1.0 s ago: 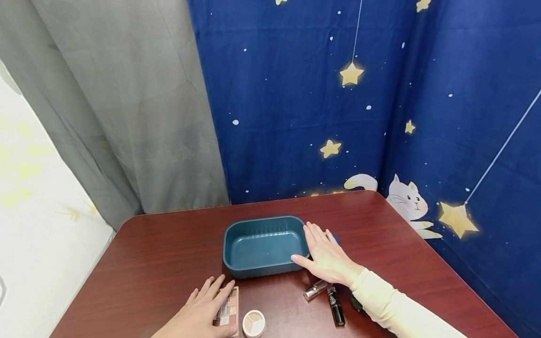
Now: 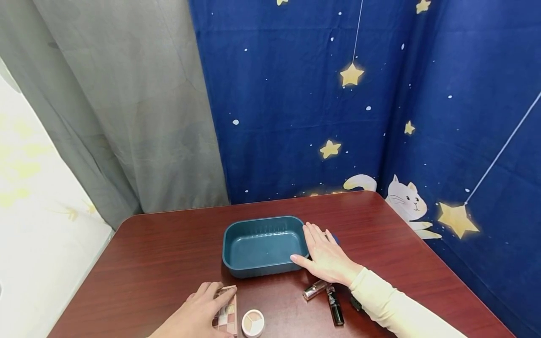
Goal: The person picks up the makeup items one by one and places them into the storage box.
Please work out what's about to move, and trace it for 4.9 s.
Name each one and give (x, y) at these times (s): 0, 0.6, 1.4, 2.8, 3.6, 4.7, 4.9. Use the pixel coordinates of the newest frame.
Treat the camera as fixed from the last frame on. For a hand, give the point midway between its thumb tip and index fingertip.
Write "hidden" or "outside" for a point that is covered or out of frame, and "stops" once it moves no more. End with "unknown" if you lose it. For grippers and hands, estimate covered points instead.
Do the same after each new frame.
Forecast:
rectangular eyeshadow palette: (225, 313) (218, 307) (207, 293) (221, 251) (237, 238) (251, 233) (254, 233)
left hand: (233, 313) (225, 306) (212, 291) (225, 250) (240, 235) (254, 232) (257, 232)

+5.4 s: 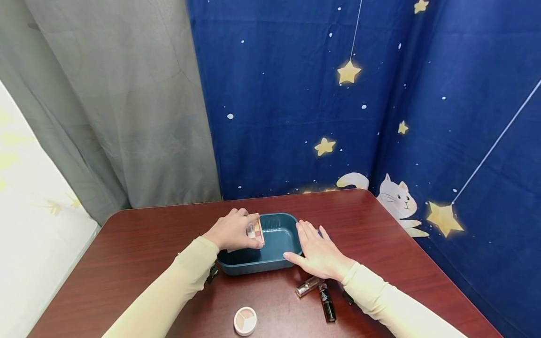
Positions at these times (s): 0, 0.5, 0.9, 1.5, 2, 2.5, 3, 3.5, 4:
rectangular eyeshadow palette: (254, 232) (255, 240) (255, 243) (254, 246) (254, 246) (252, 245) (245, 248) stops
left hand: (256, 231) (257, 238) (257, 242) (256, 247) (255, 247) (256, 244) (256, 232) (254, 230) (256, 239)

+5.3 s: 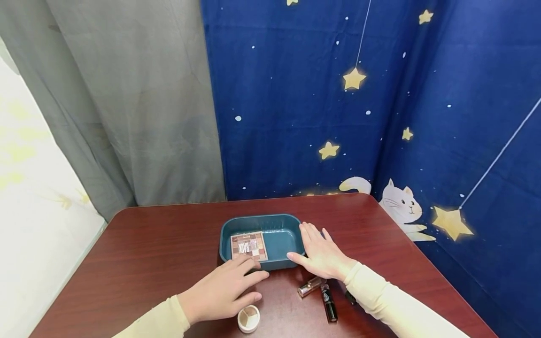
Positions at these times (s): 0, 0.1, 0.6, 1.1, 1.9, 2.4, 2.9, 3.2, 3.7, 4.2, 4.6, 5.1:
round white concealer pot: (249, 318) (249, 318) (249, 318) (249, 318) (252, 318) (254, 303) (256, 288) (254, 277) (250, 257) (248, 250) stops
left hand: (261, 287) (261, 292) (261, 307) (260, 318) (256, 327) (257, 309) (257, 293) (256, 281) (253, 259) (250, 254) stops

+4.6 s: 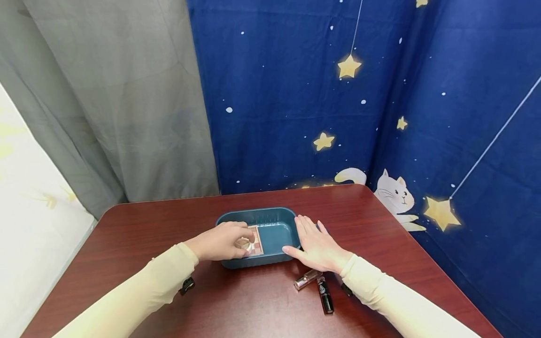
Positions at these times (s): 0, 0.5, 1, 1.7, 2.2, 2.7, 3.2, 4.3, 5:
round white concealer pot: (244, 244) (244, 246) (244, 246) (244, 247) (248, 249) (264, 249) (271, 248) stops
left hand: (246, 250) (246, 251) (244, 253) (245, 254) (250, 255) (266, 253) (273, 251) (269, 252) (259, 234)

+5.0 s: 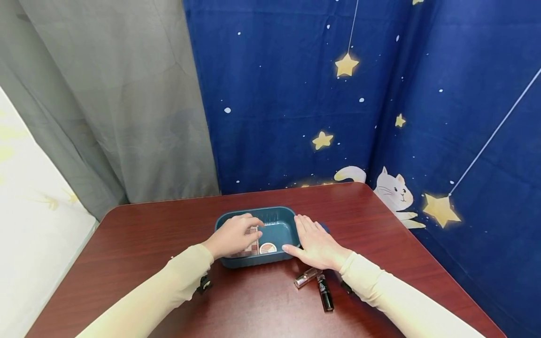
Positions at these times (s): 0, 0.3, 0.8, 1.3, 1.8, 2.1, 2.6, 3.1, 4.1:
left hand: (259, 232) (248, 227) (234, 229) (226, 236) stops

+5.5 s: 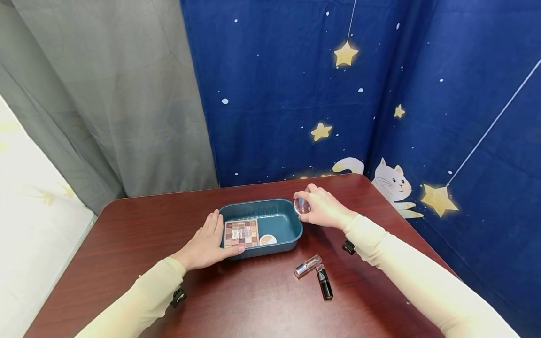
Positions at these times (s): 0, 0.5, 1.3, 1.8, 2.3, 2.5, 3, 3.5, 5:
round shiny mirrored compact: (302, 206) (289, 205) (276, 219) (275, 225) stops
right hand: (292, 209) (279, 208) (268, 223) (270, 228) stops

